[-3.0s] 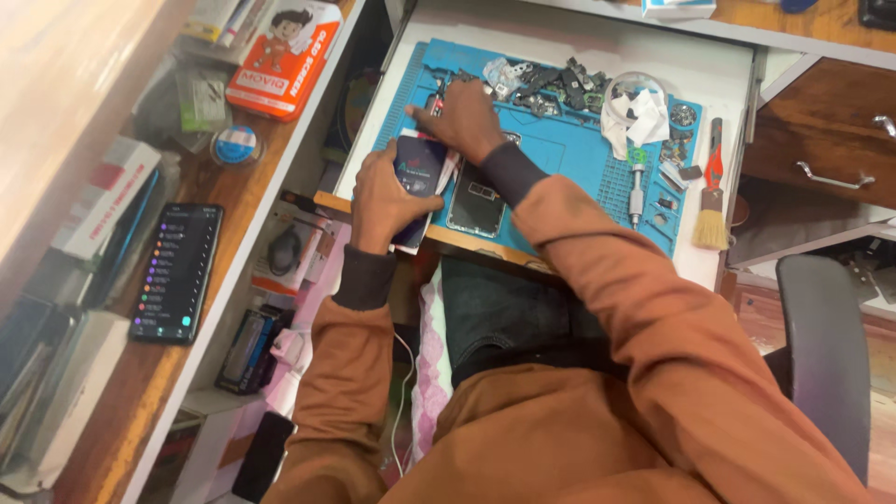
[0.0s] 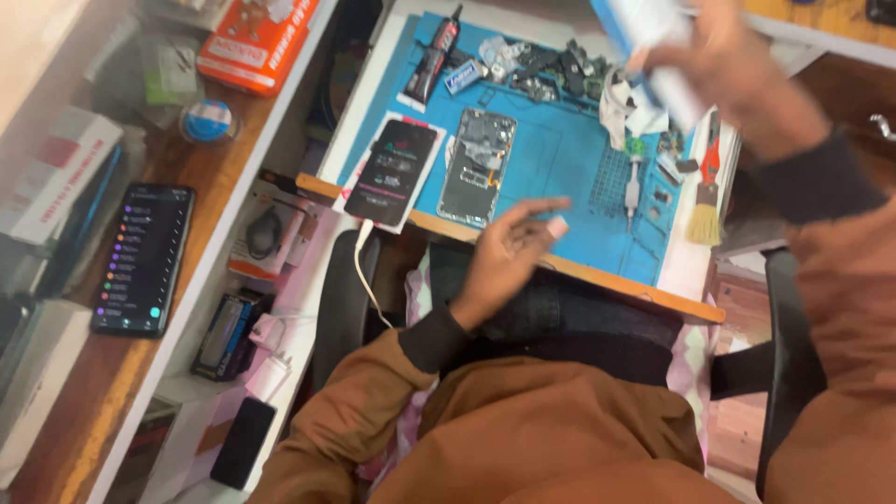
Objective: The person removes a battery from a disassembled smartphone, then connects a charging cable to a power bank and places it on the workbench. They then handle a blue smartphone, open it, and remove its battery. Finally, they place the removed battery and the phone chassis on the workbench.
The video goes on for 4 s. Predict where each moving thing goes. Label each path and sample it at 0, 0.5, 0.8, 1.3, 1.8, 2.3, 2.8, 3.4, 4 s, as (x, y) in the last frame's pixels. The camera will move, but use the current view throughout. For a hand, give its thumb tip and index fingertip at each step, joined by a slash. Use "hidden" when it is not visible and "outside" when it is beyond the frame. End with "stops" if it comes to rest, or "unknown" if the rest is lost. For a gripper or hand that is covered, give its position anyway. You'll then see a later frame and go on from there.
blue smartphone: hidden (541, 212) (538, 211) (536, 209) (550, 220) (555, 227) (545, 239) (547, 251) (557, 237)
white paper envelope: hidden (586, 105) (605, 77) (635, 105) stops
left hand: (555, 227)/(565, 195) (464, 185)/(536, 168) (461, 185)/(531, 160) (534, 195)/(504, 148) (554, 239)/(512, 144) (549, 225)/(508, 150) (524, 209)/(531, 155) (543, 219)/(548, 179) (569, 231)/(562, 188)

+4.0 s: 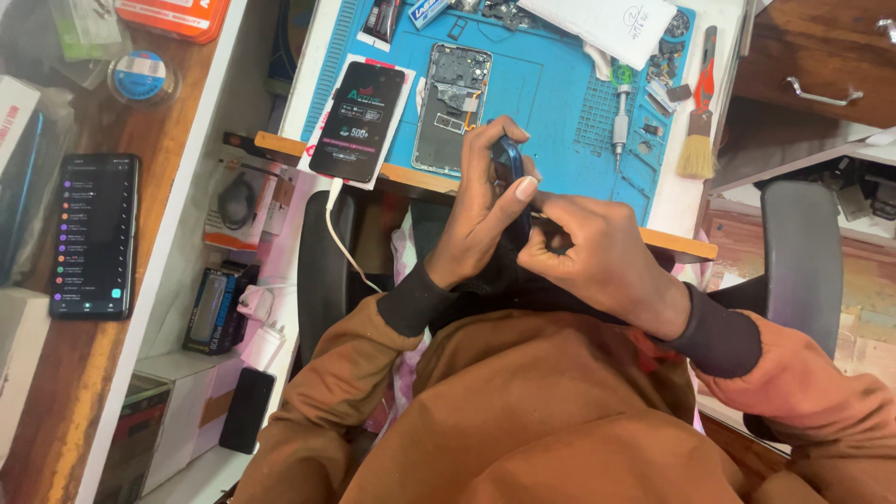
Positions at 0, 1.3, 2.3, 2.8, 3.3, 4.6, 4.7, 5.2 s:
blue smartphone: (512, 189) (556, 127) (531, 128) (525, 125) (522, 133) (543, 130) (548, 130) (554, 176)
blue phone back cover with dark inner side: hidden hidden hidden hidden (531, 135) (667, 69) (667, 74) (663, 85)
left hand: (528, 181)/(518, 132) (552, 153)/(568, 70) (543, 151)/(544, 89) (539, 135)/(544, 89) (528, 119)/(533, 77) (520, 126)/(525, 73) (524, 129)/(534, 77) (539, 130)/(572, 87)
right hand: (532, 235)/(534, 211) (556, 152)/(556, 96) (530, 172)/(545, 114) (540, 168)/(546, 116) (539, 172)/(543, 111) (628, 99)/(626, 110) (634, 98)/(623, 106) (615, 113)/(615, 116)

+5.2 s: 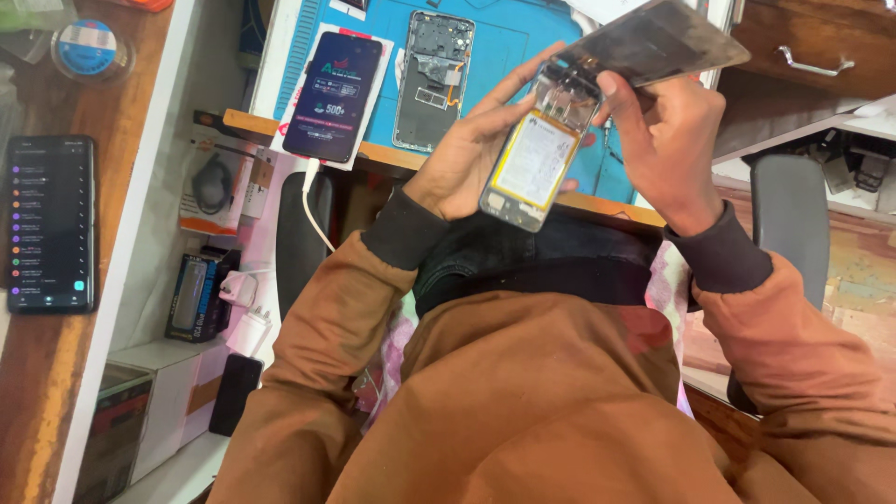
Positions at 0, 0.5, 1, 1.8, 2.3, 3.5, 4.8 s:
blue smartphone: (540, 148) (535, 161) (534, 160) (528, 149) (526, 149) (507, 164) (546, 182)
blue phone back cover with dark inner side: (655, 45) (655, 31) (655, 36) (680, 42) (626, 100) (549, 122) (503, 168)
left hand: (523, 99)/(559, 51) (513, 83)/(562, 62) (513, 83)/(564, 67) (497, 75)/(561, 54) (496, 76)/(546, 52) (494, 80)/(526, 49) (487, 92)/(562, 85)
right hand: (604, 78)/(604, 81) (613, 72)/(613, 71) (624, 66)/(616, 65) (619, 70)/(612, 60) (584, 89)/(590, 70) (575, 117)/(566, 90) (544, 159)/(554, 121)

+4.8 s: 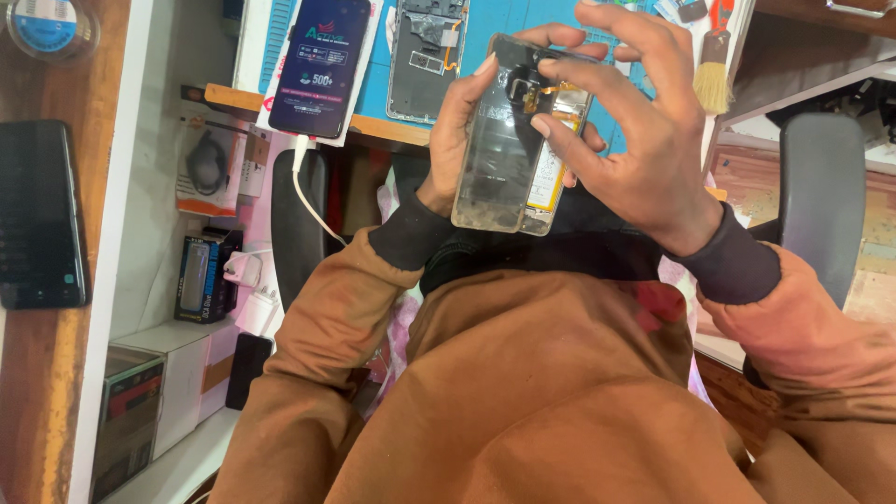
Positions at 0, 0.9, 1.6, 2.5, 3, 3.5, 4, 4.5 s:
blue smartphone: (550, 151) (553, 139) (542, 141) (540, 136) (544, 137) (544, 130) (539, 131) (549, 119)
left hand: (484, 51)/(569, 40) (490, 67)/(554, 41) (500, 71)/(552, 63) (498, 68)/(550, 60) (516, 83)/(565, 66) (502, 71)/(551, 67) (482, 57)/(528, 61) (479, 53)/(532, 43)
right hand: (549, 126)/(560, 82) (541, 120)/(550, 107) (540, 114)/(550, 101) (545, 116)/(552, 104) (549, 116)/(557, 101) (554, 121)/(559, 114) (534, 116)/(541, 106) (538, 108)/(552, 90)

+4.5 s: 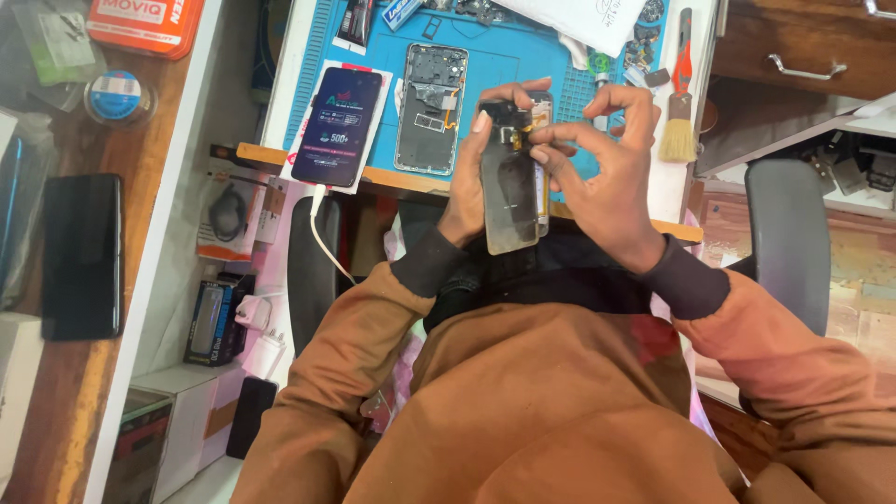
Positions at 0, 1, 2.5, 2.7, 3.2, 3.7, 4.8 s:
left hand: (480, 116)/(524, 107) (480, 113)/(518, 107) (487, 133)/(533, 119) (490, 133)/(536, 119) (495, 134)/(544, 113) (487, 128)/(534, 113) (481, 124)/(524, 101)

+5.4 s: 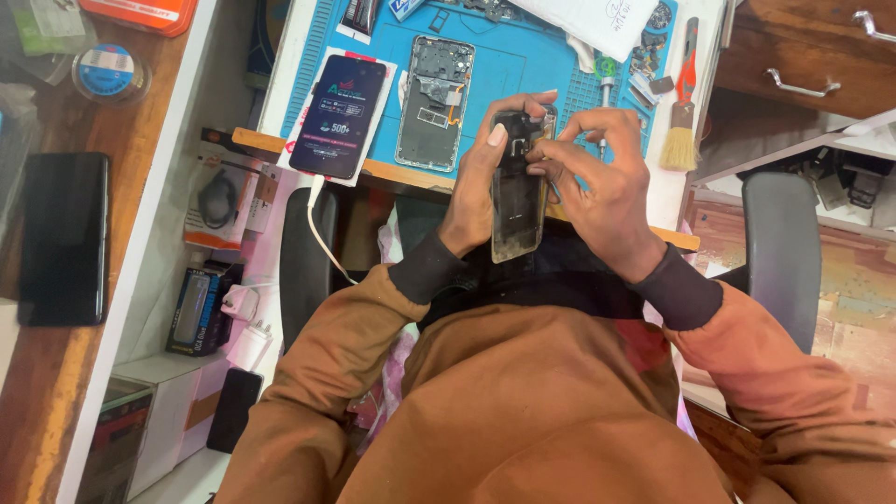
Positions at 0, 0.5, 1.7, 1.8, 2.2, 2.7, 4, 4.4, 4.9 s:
blue smartphone: (542, 182) (543, 179) (525, 174) (525, 173) (526, 173) (527, 173) (543, 195) (548, 192) (552, 197)
blue phone back cover with dark inner side: (517, 186) (520, 186) (477, 189) (475, 188) (478, 196) (482, 197) (504, 205) (505, 205) (513, 208)
left hand: (495, 126)/(538, 110) (496, 125)/(542, 104) (469, 104)/(522, 51) (468, 109)/(519, 52) (471, 111)/(523, 56) (470, 116)/(530, 65) (503, 125)/(554, 76) (498, 125)/(550, 81) (508, 128)/(560, 83)
right hand: (549, 161)/(539, 147) (537, 166)/(559, 126) (553, 154)/(546, 127) (553, 155)/(547, 127) (550, 154)/(549, 127) (546, 158)/(556, 125) (548, 150)/(560, 137) stops

